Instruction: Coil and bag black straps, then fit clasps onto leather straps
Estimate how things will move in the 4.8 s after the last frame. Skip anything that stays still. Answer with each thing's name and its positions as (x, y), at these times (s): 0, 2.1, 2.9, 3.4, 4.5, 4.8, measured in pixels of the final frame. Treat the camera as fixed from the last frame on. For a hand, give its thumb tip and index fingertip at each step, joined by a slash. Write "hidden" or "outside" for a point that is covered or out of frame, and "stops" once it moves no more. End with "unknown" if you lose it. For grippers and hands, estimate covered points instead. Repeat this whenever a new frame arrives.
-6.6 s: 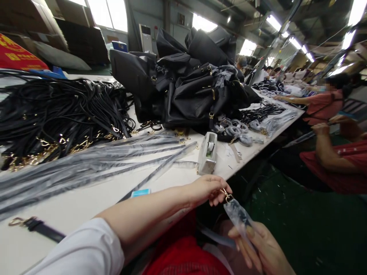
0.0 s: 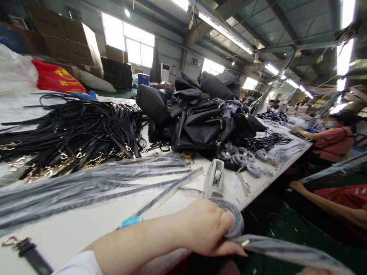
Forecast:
black strap in clear plastic sleeve with gold clasps: (232, 223) (280, 232) (227, 258) (225, 253) (224, 222) (222, 207)
left hand: (243, 252)/(224, 234) (224, 200)/(233, 201) (243, 250)/(232, 239) (242, 235)/(240, 230) (232, 207)/(230, 214) (227, 196)/(225, 203)

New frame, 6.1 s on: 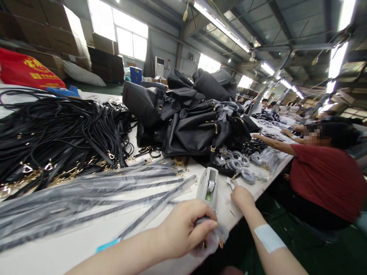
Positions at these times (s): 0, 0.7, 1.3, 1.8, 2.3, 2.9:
black strap in clear plastic sleeve with gold clasps: (209, 235) (194, 218) (199, 213) (190, 203) outside outside
white and tan paper strip: (231, 183) (238, 192) (243, 192) (187, 247) (160, 250) outside
white and tan paper strip: (234, 183) (238, 188) (242, 190) (180, 237) (173, 228) (167, 239)
left hand: (216, 223)/(216, 227) (197, 198)/(199, 202) (200, 196)/(201, 201) (176, 181)/(183, 173) (111, 273)/(119, 266) (122, 269)/(131, 263)
right hand: (231, 192)/(234, 191) (239, 205)/(242, 201) (253, 202)/(253, 204) (207, 261)/(199, 250) (177, 260)/(173, 254) outside

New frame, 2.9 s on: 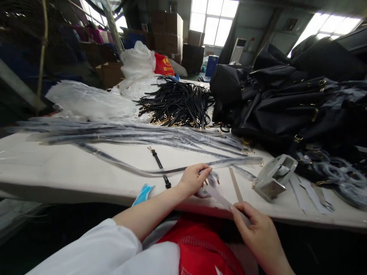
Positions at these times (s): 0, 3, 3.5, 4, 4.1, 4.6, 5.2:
black strap in clear plastic sleeve with gold clasps: (207, 183) (287, 209) (278, 196) (281, 206) (280, 206) (282, 214) (278, 222)
white and tan paper strip: (221, 199) (285, 223) (281, 205) (312, 213) (306, 209) (314, 206) (311, 214)
left hand: (210, 169)/(211, 173) (306, 196)/(299, 199) (298, 184)/(291, 188) (309, 213)/(303, 207) (306, 216)/(303, 206) (319, 211)/(302, 207) (304, 214)/(291, 214)
right hand: (233, 208)/(232, 213) (304, 237)/(299, 221) (286, 216)/(282, 203) (299, 216)/(298, 217) (303, 215)/(307, 215) (299, 212)/(288, 208) (314, 225)/(299, 208)

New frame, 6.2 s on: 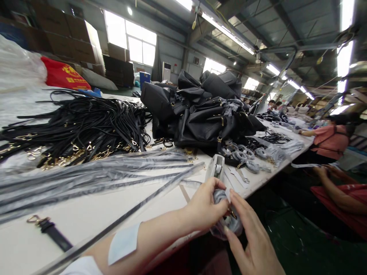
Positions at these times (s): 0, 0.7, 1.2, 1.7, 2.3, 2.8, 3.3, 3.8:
black strap in clear plastic sleeve with gold clasps: (227, 216) (222, 201) (223, 200) (223, 202) (214, 185) (206, 174) (212, 180) (220, 192)
white and tan paper strip: (228, 197) (223, 185) (225, 189) (226, 189) (213, 173) (203, 163) (212, 170) (224, 188)
left hand: (227, 204)/(224, 191) (222, 189)/(224, 183) (217, 188)/(227, 186) (219, 188)/(226, 185) (210, 173)/(213, 170) (202, 163)/(203, 159) (207, 172)/(213, 168) (214, 188)/(226, 186)
right hand: (233, 226)/(230, 198) (239, 203)/(237, 192) (220, 200)/(216, 189) (210, 202)/(210, 196) (219, 201)/(216, 196) (219, 177)/(218, 182) (223, 195)/(221, 202) (237, 192)/(227, 193)

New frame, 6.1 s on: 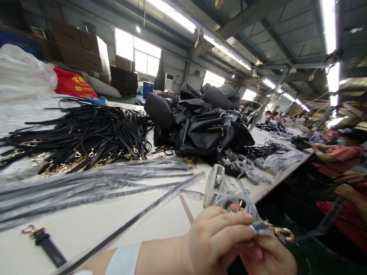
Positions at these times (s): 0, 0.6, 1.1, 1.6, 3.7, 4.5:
black strap in clear plastic sleeve with gold clasps: (236, 216) (235, 215) (233, 205) (240, 210) hidden hidden
black strap in clear plastic sleeve with gold clasps: (135, 220) (135, 220) (135, 220) (135, 220) (243, 218) (248, 231)
white and tan paper strip: (252, 228) (239, 224) (230, 219) (245, 221) hidden hidden
left hand: (249, 249)/(260, 237) (223, 201)/(229, 209) (229, 209)/(235, 211) (256, 265)/(256, 228) (226, 183)/(233, 208) (231, 192)/(227, 216)
right hand: (252, 229)/(245, 231) (242, 219)/(237, 212) (229, 214)/(227, 223) (249, 213)/(246, 232) unknown

